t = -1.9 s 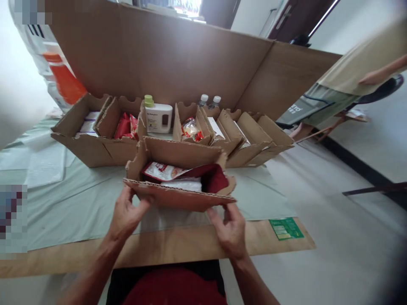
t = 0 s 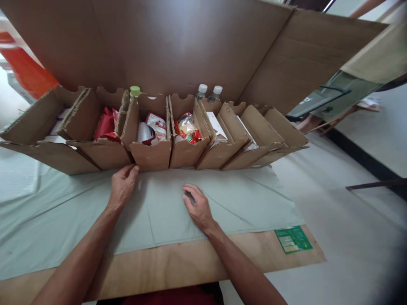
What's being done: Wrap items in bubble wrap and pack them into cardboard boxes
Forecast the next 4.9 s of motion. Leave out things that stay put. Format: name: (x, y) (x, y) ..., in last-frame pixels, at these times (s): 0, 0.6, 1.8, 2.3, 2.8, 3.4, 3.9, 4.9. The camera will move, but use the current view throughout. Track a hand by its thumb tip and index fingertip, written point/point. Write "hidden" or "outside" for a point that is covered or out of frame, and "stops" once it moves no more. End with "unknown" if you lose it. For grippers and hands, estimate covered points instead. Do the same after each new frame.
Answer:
cardboard box with sachets and wrapped item: (150, 138) (142, 128) stops
cardboard box with red snack bags: (102, 133) (102, 133) (141, 207) (177, 176) stops
bubble wrap sheet: (19, 174) (19, 174) (19, 174) (19, 174) (19, 174) (35, 203) (143, 239) (164, 254)
left hand: (138, 167)/(137, 166) (153, 202)/(156, 195) (110, 252)/(80, 222) (151, 211)/(133, 183) (64, 204)/(59, 196) (54, 217)/(56, 223) (166, 275)/(174, 263) (138, 237)/(136, 239)
right hand: (185, 195)/(180, 189) (181, 195)/(176, 195) (213, 240)/(214, 199) (198, 195)/(202, 184) (204, 202)/(206, 193) (211, 203)/(209, 196) (192, 237)/(192, 219) (202, 227)/(199, 225)

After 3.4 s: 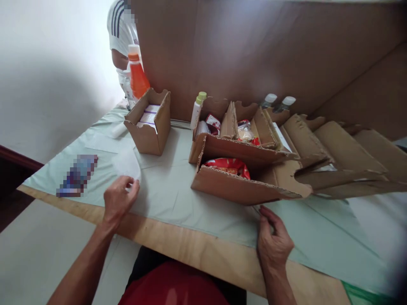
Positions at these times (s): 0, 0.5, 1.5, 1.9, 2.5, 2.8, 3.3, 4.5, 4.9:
bubble wrap sheet: (127, 166) (194, 220) (207, 242) (205, 236) (205, 236) (206, 236) (209, 245) (200, 246) (202, 248)
left hand: (137, 180)/(135, 184) (212, 259)/(218, 254) (188, 218)/(184, 219) (181, 215)/(179, 200) (192, 220)/(196, 211) (175, 271)/(188, 233) (181, 236)/(181, 227) (200, 207)/(204, 203) (166, 265)/(190, 262)
right hand: (261, 217)/(258, 209) (237, 239)/(237, 224) (251, 234)/(244, 232) (261, 235)/(255, 226) (261, 268)/(252, 246) (238, 290)/(226, 272) (247, 262)/(241, 256) (207, 290)/(203, 256) (211, 282)/(205, 267)

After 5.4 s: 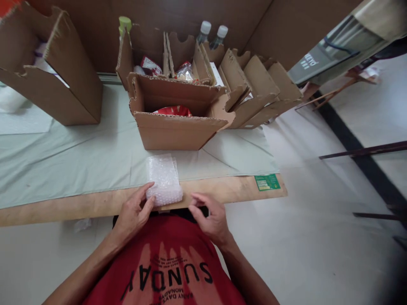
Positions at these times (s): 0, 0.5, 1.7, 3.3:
left hand: (153, 196)/(154, 185) (153, 195)/(153, 183) (158, 191)/(156, 181) (162, 171)/(166, 166)
right hand: (188, 205)/(185, 195) (173, 201)/(165, 198) (165, 195)/(162, 186) (195, 116)/(196, 119)

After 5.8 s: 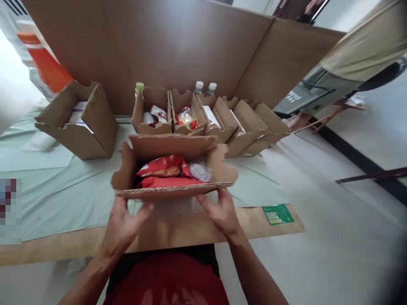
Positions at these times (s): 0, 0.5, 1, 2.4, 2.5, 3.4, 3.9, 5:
cardboard box with red snack bags: (173, 171) (95, 179) (99, 159) (114, 120) stops
cardboard box with tissue packs: (79, 121) (79, 121) (79, 121) (76, 120) (74, 119) (123, 192) (175, 163) (175, 163)
bubble wrap sheet: (37, 158) (37, 158) (37, 158) (37, 158) (37, 158) (37, 158) (37, 158) (168, 217)
left hand: (153, 198)/(140, 179) (121, 238)/(85, 220) (135, 226)/(109, 204) (98, 217)/(96, 208) (95, 217)/(91, 208) (99, 222)/(91, 209) (94, 167)/(93, 158) (194, 239)/(202, 222)
right hand: (199, 193)/(202, 181) (135, 161)/(139, 139) (136, 156)/(134, 146) (74, 130)/(72, 123) (71, 132)/(70, 132) (163, 218)/(167, 188) (204, 183)/(209, 172) (215, 199)/(211, 191)

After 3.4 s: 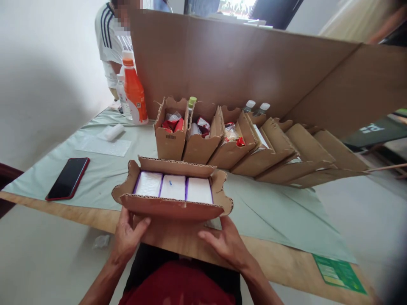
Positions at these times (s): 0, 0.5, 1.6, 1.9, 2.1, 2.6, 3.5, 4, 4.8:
cardboard box with tissue packs: (173, 193) (223, 178) (223, 178) (223, 178) (223, 178) (223, 179) (210, 165) stops
bubble wrap sheet: (104, 147) (104, 147) (203, 229) (202, 233) (199, 240) (209, 227) (216, 224) (211, 227) (206, 219)
left hand: (146, 213)/(138, 199) (147, 164)/(146, 156) (230, 264)/(240, 248) (181, 233)/(181, 218) (177, 230)/(174, 231) (185, 198)/(177, 179) (210, 243)/(213, 214) (183, 221)/(187, 208) (171, 229)/(186, 215)
right hand: (202, 229)/(208, 200) (243, 205)/(249, 195) (255, 227)/(251, 217) (234, 224)/(231, 214) (226, 223)/(224, 223) (239, 208)/(244, 195) (193, 230)/(190, 211) (244, 233)/(237, 220) (238, 247)/(231, 234)

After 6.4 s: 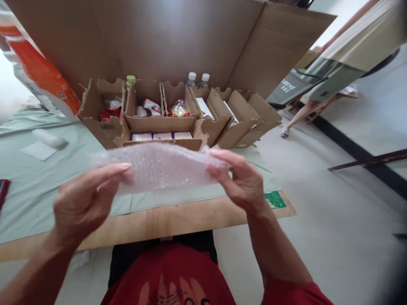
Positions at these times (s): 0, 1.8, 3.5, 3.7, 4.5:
cardboard box with tissue packs: (162, 133) (162, 133) outside (163, 77) (18, 164)
bubble wrap sheet: (162, 167) (163, 136) stops
right hand: (210, 168)/(204, 151) (209, 149)/(209, 138) (239, 35)/(217, 25) (228, 105)/(220, 91) (89, 165)/(86, 153)

